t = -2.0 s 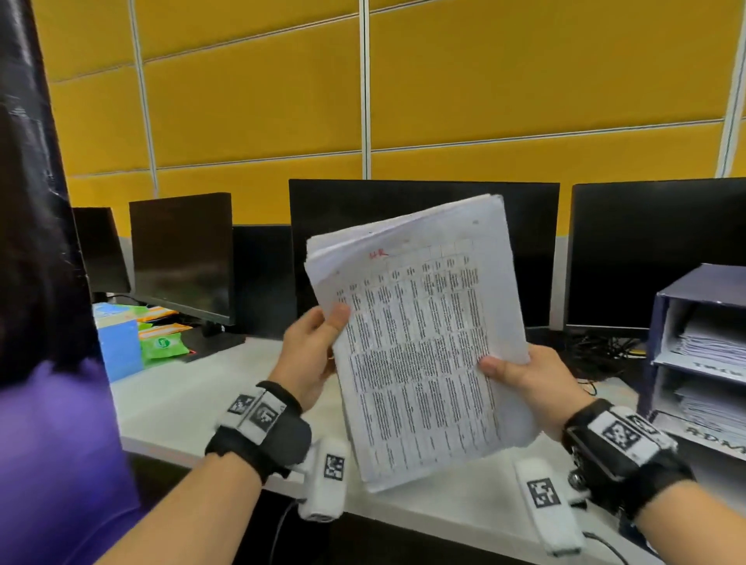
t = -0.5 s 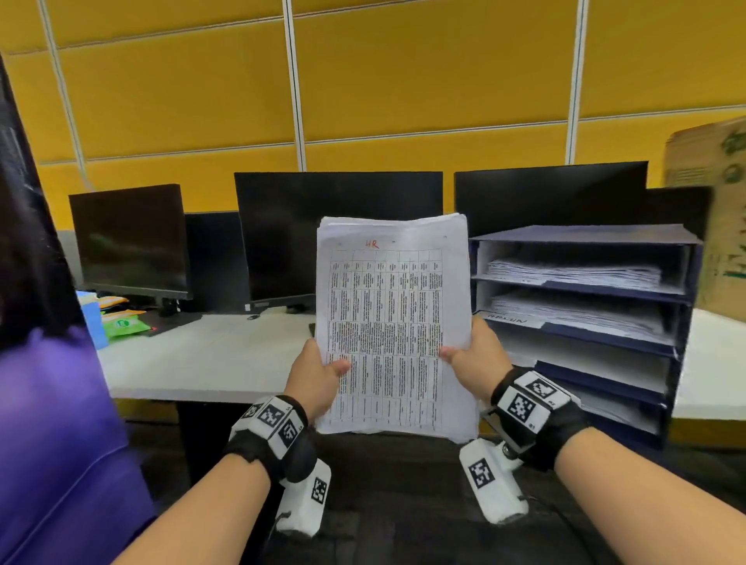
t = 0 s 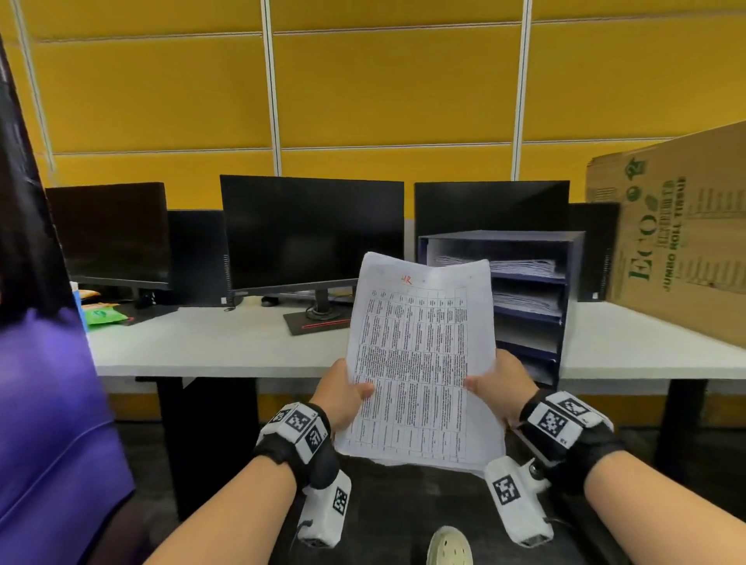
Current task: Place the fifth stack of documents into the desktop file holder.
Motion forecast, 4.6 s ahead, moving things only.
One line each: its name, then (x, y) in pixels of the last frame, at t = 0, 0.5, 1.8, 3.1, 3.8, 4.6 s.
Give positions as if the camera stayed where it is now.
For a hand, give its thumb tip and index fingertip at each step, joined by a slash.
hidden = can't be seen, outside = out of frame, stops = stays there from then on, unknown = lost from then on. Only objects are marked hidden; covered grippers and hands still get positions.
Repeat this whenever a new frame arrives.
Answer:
stack of printed documents: (421, 363) (466, 410) (475, 344) (482, 338) stops
left hand: (373, 384)/(368, 373) (414, 418)/(394, 388) (432, 329)/(424, 324) (433, 323)/(423, 333) (431, 314)/(425, 326) (433, 356)/(428, 330)
right hand: (464, 384)/(462, 365) (510, 417)/(521, 417) (511, 359)/(498, 366) (519, 353)/(520, 354) (520, 350)/(516, 352) (527, 370)/(528, 364)

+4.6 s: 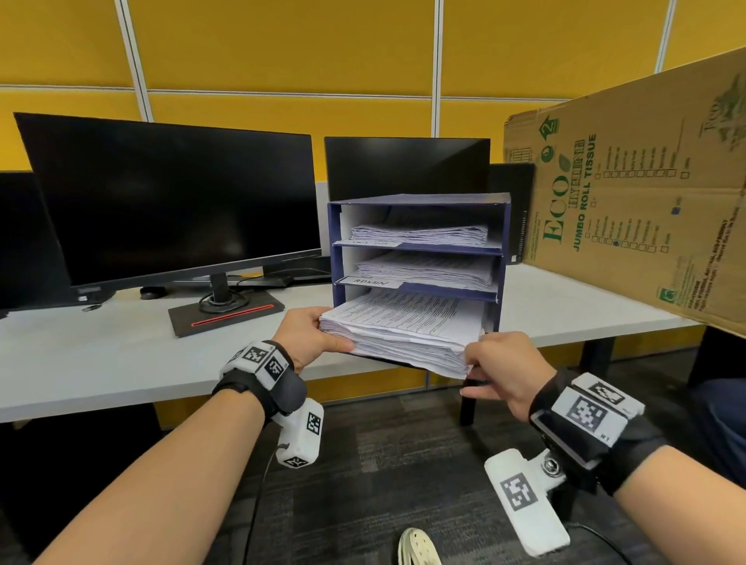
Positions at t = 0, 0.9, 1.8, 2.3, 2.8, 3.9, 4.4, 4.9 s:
stack of printed documents: (408, 325) (407, 326) (406, 318) (408, 316) (409, 315) (404, 325) (379, 368) (336, 411)
left hand: (353, 351)/(346, 319) (345, 353)/(335, 311) (332, 312)/(331, 308) (339, 306)/(341, 305) (341, 303)/(344, 301) (326, 319)/(325, 316) (303, 371)/(295, 365) (288, 401)/(283, 391)
right hand: (462, 362)/(462, 353) (472, 349)/(465, 342) (458, 334)/(462, 330) (461, 321)/(466, 317) (465, 309)/(460, 314) (446, 328)/(455, 340) (426, 363)/(424, 365) (384, 391)/(371, 373)

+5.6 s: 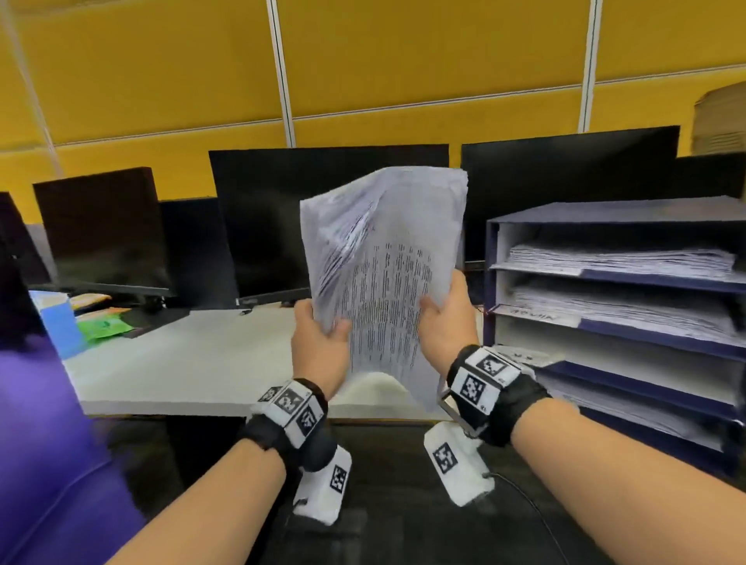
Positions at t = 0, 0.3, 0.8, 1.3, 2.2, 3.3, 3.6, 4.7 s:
stack of printed documents: (385, 285) (372, 297) (372, 297) (374, 303) (408, 315) (402, 316) (399, 321) (371, 297)
left hand: (345, 318)/(327, 301) (339, 273)/(316, 269) (325, 265)/(316, 265) (331, 319)/(321, 313) (356, 331)/(350, 313) (356, 335)/(345, 323) (347, 337)/(342, 315) (326, 275)/(309, 280)
right hand: (429, 299)/(430, 274) (412, 302)/(428, 273) (410, 306)/(423, 282) (424, 330)/(427, 302) (543, 389)/(522, 341) (570, 369)/(561, 370) (478, 328)/(483, 300) (410, 312)/(420, 289)

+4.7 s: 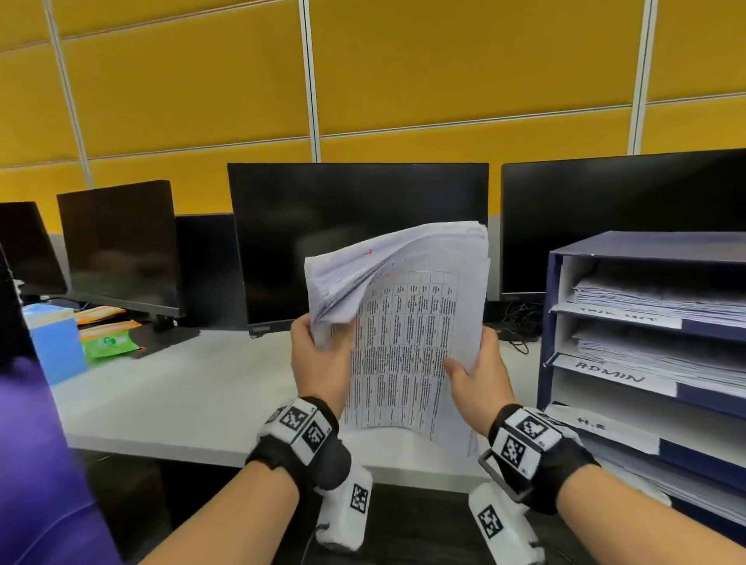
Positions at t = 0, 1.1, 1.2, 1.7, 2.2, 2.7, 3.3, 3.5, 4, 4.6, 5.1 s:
left hand: (350, 309)/(329, 313) (347, 263)/(345, 263) (344, 259)/(339, 259) (330, 272)/(308, 265) (336, 289)/(320, 273) (336, 283)/(322, 282) (355, 277)/(333, 259) (331, 268)/(329, 271) (296, 256)/(302, 267) (317, 290)/(311, 289) (313, 296)/(294, 291)
right hand: (448, 358)/(461, 329) (443, 359)/(455, 331) (442, 360)/(454, 332) (450, 364)/(452, 335) (455, 371)/(448, 330) (446, 363)/(451, 331) (444, 363)/(452, 332) (445, 364)/(453, 333) (438, 362)/(441, 336) (443, 363)/(449, 334) (444, 364)/(449, 338)

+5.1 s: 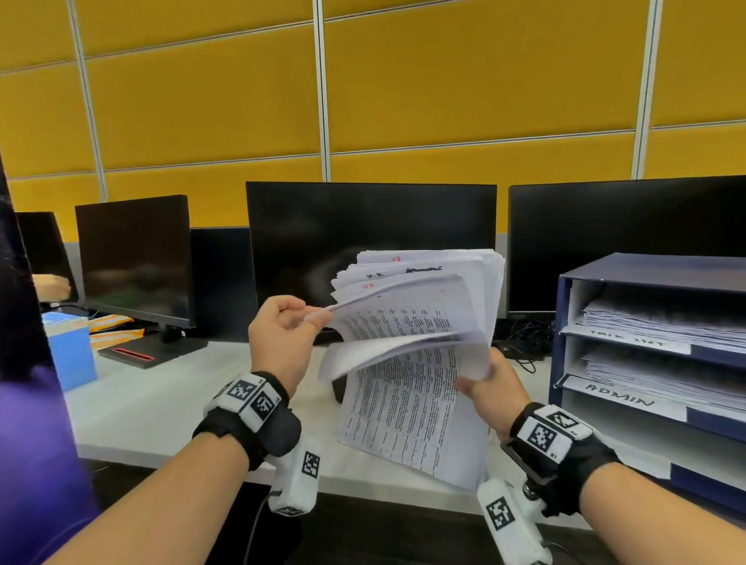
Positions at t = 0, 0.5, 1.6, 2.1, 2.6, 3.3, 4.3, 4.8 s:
stack of printed documents: (417, 361) (410, 359) (426, 362) (419, 354) (424, 364) (398, 311) (397, 349) (401, 353)
single printed sheet: (396, 308) (384, 297) (282, 342) (304, 293) (362, 307) hidden hidden hidden
left hand: (327, 312)/(309, 307) (322, 306)/(321, 298) (211, 315)/(201, 314) (280, 297)/(265, 284) (336, 296)/(349, 303) (339, 279)/(332, 286) (347, 285)/(333, 283) (345, 323)/(335, 316)
right hand: (454, 382)/(458, 356) (454, 378)/(456, 351) (467, 376)/(472, 351) (467, 374)/(461, 354) (457, 363)/(457, 352) (454, 338)/(455, 313) (437, 314)/(451, 288) (446, 338)/(460, 307)

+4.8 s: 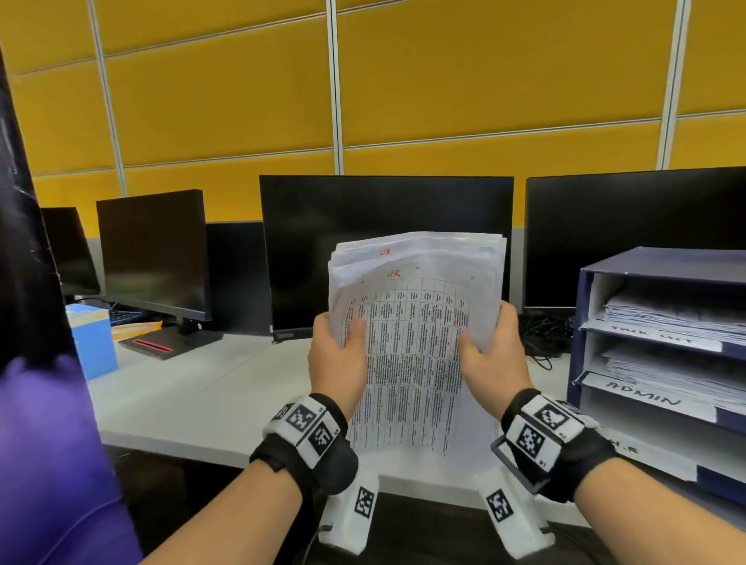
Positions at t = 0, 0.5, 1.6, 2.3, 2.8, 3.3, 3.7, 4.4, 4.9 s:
stack of printed documents: (414, 347) (413, 351) (536, 456) outside outside outside outside outside outside
left hand: (358, 316)/(348, 309) (355, 396)/(348, 385) (434, 521)/(425, 475) outside (539, 535)/(520, 463) outside/(506, 515) outside/(490, 485) outside/(533, 543) (528, 516)/(544, 481)
right hand: (460, 332)/(475, 301) (464, 400)/(476, 365) outside/(694, 517) outside outside outside outside outside outside

